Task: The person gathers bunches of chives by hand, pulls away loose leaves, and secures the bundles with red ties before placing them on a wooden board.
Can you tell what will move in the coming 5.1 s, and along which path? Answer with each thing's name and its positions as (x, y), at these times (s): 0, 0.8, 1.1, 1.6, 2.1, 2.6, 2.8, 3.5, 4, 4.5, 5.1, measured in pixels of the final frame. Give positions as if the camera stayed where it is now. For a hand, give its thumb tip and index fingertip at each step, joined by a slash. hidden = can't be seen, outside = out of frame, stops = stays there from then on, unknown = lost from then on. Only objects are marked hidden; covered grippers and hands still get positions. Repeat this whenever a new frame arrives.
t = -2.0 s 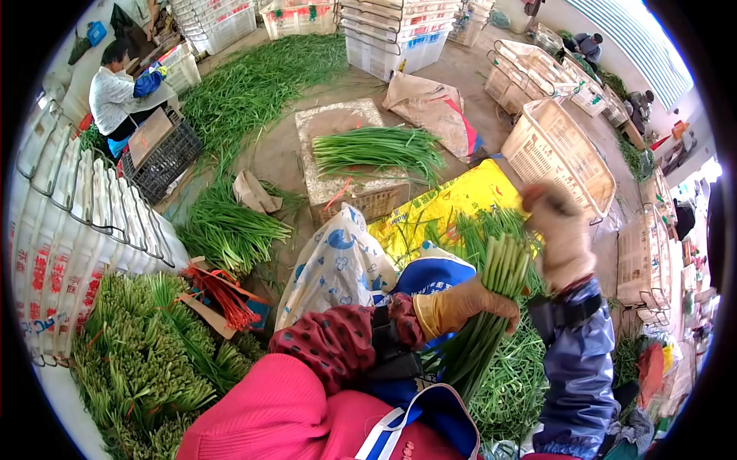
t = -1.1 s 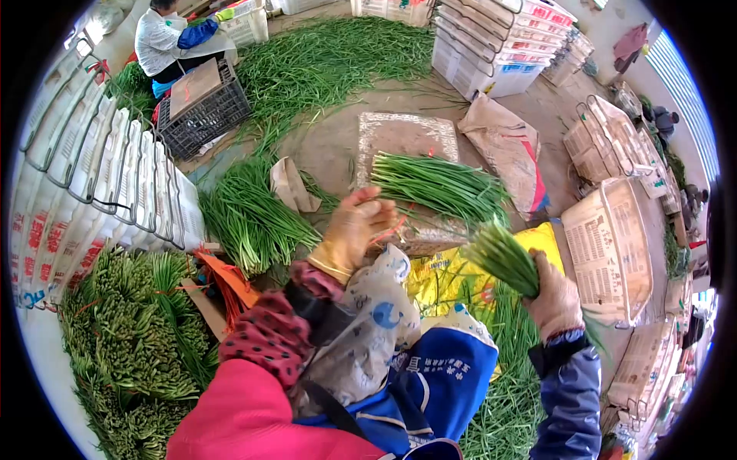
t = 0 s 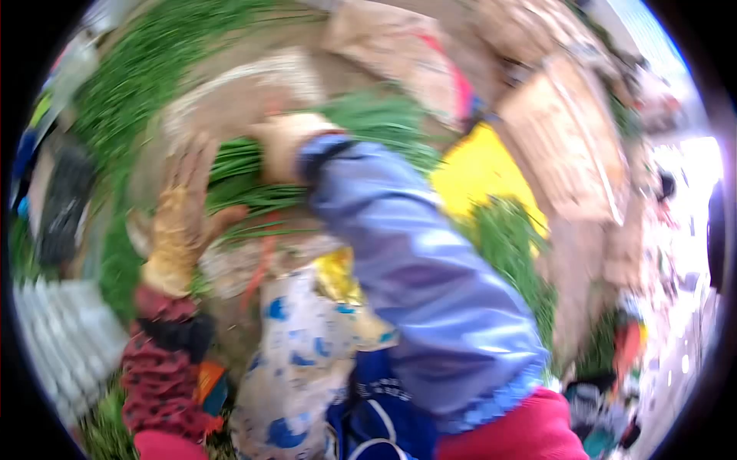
bunch of green chives: hidden (495, 251) (495, 251) (500, 238) (464, 275) (464, 279) (460, 281) (483, 272) (505, 294) (560, 317) (571, 385)
left hand: (240, 208)/(208, 141) (244, 200)/(246, 130) (244, 198)/(247, 133) (235, 197)/(241, 137) (248, 199)/(248, 135) (265, 210)/(303, 144) (301, 229)/(344, 157) (462, 262)/(471, 252) (440, 254)/(443, 246) (526, 322)/(507, 316) (587, 361)/(585, 361)
right hand: (272, 167)/(260, 136) (460, 246)/(483, 226) (460, 243)/(483, 215) (468, 239)/(485, 229) (428, 278)/(433, 250) (423, 269)/(419, 259) (424, 276)/(421, 266) (465, 267)/(474, 257) (500, 286)/(509, 278) (585, 313)/(595, 309) (589, 429)/(602, 399)

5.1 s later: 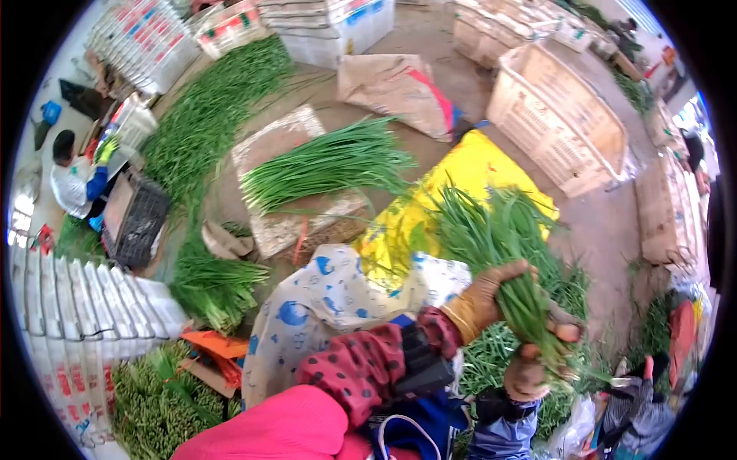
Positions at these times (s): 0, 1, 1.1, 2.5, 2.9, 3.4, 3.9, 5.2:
bunch of green chives: (512, 287) (463, 253) (464, 253) (441, 365) (412, 433) (384, 436) (423, 439) (425, 428)
left hand: (521, 260)/(531, 268) (460, 249)/(465, 250) (459, 242)/(467, 245) (461, 347)/(471, 359) (392, 456)/(420, 440) (374, 458)/(371, 456) (406, 449)/(409, 439) (395, 447)/(405, 435)
right hand: (546, 335)/(566, 307) (461, 261)/(465, 241) (460, 258)/(461, 240) (458, 438)/(447, 426) (528, 398)/(488, 364) (577, 363)/(571, 358) (463, 414)/(462, 390) (495, 391)/(506, 369)

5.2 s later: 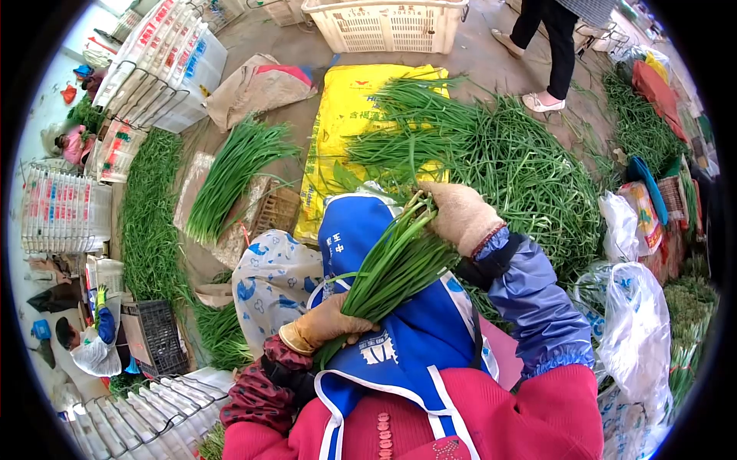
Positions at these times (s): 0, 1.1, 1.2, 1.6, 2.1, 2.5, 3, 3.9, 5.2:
bunch of green chives: (374, 287) (369, 287) (378, 287) (384, 293) (387, 296) (380, 292) (362, 269) (365, 279) (359, 278)
left hand: (373, 328)/(381, 313) (367, 331)/(372, 315) (368, 333)/(374, 314) (367, 330)/(371, 305) (370, 326)/(373, 301) (361, 320)/(370, 288) (348, 303)/(349, 274) (352, 304)/(358, 283) (330, 300)/(345, 264)
right hand: (429, 217)/(423, 192) (473, 189)/(472, 176) (464, 212)/(453, 171) (456, 220)/(452, 199) (460, 228)/(460, 220) (465, 233)/(465, 203) (523, 255)/(518, 249) (432, 249)/(433, 230) (455, 279)/(450, 273)

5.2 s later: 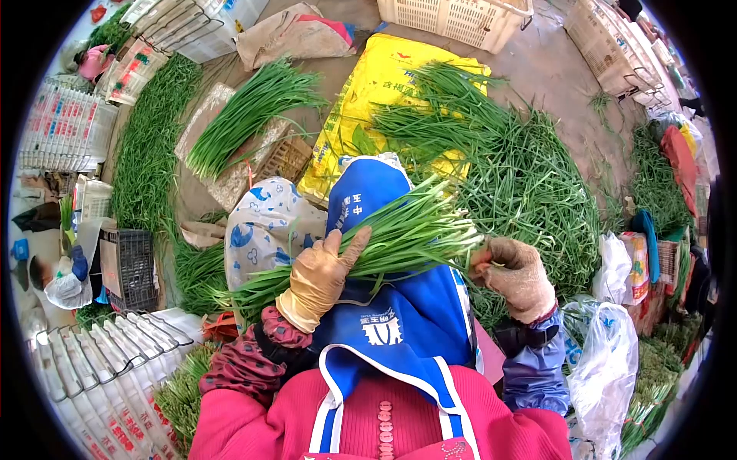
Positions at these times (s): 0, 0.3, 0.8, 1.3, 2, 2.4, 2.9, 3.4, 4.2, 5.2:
bunch of green chives: (374, 247) (376, 247) (370, 260) (371, 258) (369, 263) (368, 263) (363, 262) (366, 264) (383, 259) (397, 285)
left hand: (336, 264)/(365, 229) (336, 266)/(365, 229) (332, 264)/(361, 237) (334, 274)/(364, 246) (334, 278)/(362, 248) (331, 279)/(364, 249) (333, 282)/(371, 266) (334, 298)/(353, 250) (392, 276)/(369, 218) (389, 332)/(388, 285)
right hand: (479, 272)/(475, 265) (460, 273)/(461, 241) (523, 217)/(532, 203) (446, 200)/(440, 183) (464, 220)/(465, 216) (469, 225)/(466, 217) (415, 233)/(420, 227) (520, 205)/(526, 185) (449, 252)/(442, 234) (415, 325)/(458, 209)

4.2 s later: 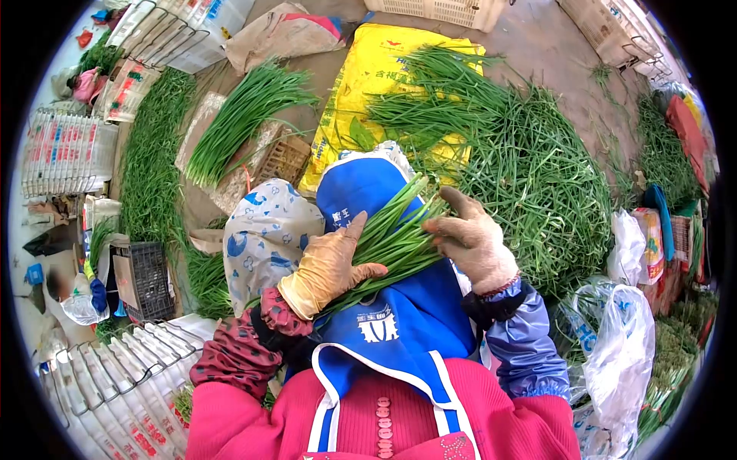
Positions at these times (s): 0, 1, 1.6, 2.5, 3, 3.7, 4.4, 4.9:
bunch of green chives: (374, 255) (385, 283) (356, 312) (276, 246) (283, 273) (268, 172) (211, 138) (221, 152)
left hand: (386, 272)/(359, 214) (380, 331)/(380, 282) (367, 351)/(373, 311) (226, 260)/(271, 89) (305, 287)/(347, 180) (232, 148)/(234, 141) (240, 182)/(239, 175) (240, 165)/(247, 166)
right hand: (443, 244)/(433, 225) (406, 324)/(441, 199) (331, 316)/(326, 250) (218, 198)/(216, 76) (245, 210)/(204, 178) (301, 214)/(293, 132) (225, 140)/(201, 134) (231, 159)/(209, 153)

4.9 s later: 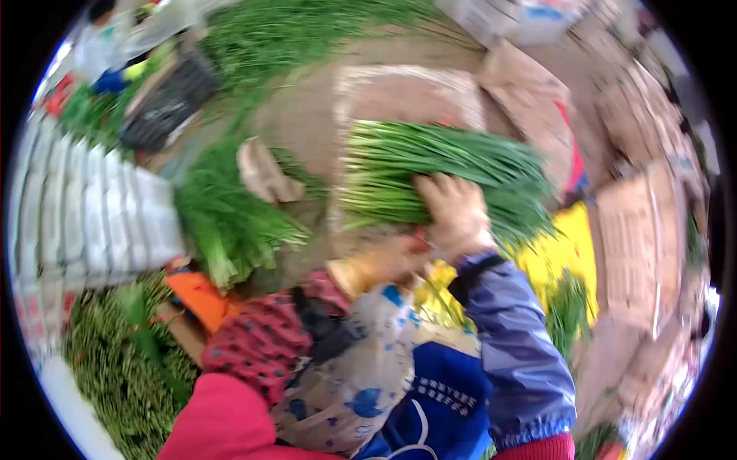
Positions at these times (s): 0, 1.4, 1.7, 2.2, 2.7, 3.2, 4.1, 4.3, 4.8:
bunch of green chives: hidden (508, 342) (513, 325) (590, 400) (572, 417) (545, 413) (562, 358) (551, 347) (556, 361)
left hand: (430, 262)/(427, 261) (402, 220)/(399, 239) (414, 222)/(406, 242) (437, 248)/(426, 254) outside outside (540, 362)/(544, 355) (534, 360)/(536, 348) (548, 390)/(540, 357)
right hand: (427, 226)/(421, 179) (495, 319)/(507, 307) (511, 317)/(517, 310) (614, 406)/(629, 400) outside outside (550, 382)/(558, 365) (542, 364)/(549, 349) (550, 359)/(550, 355)

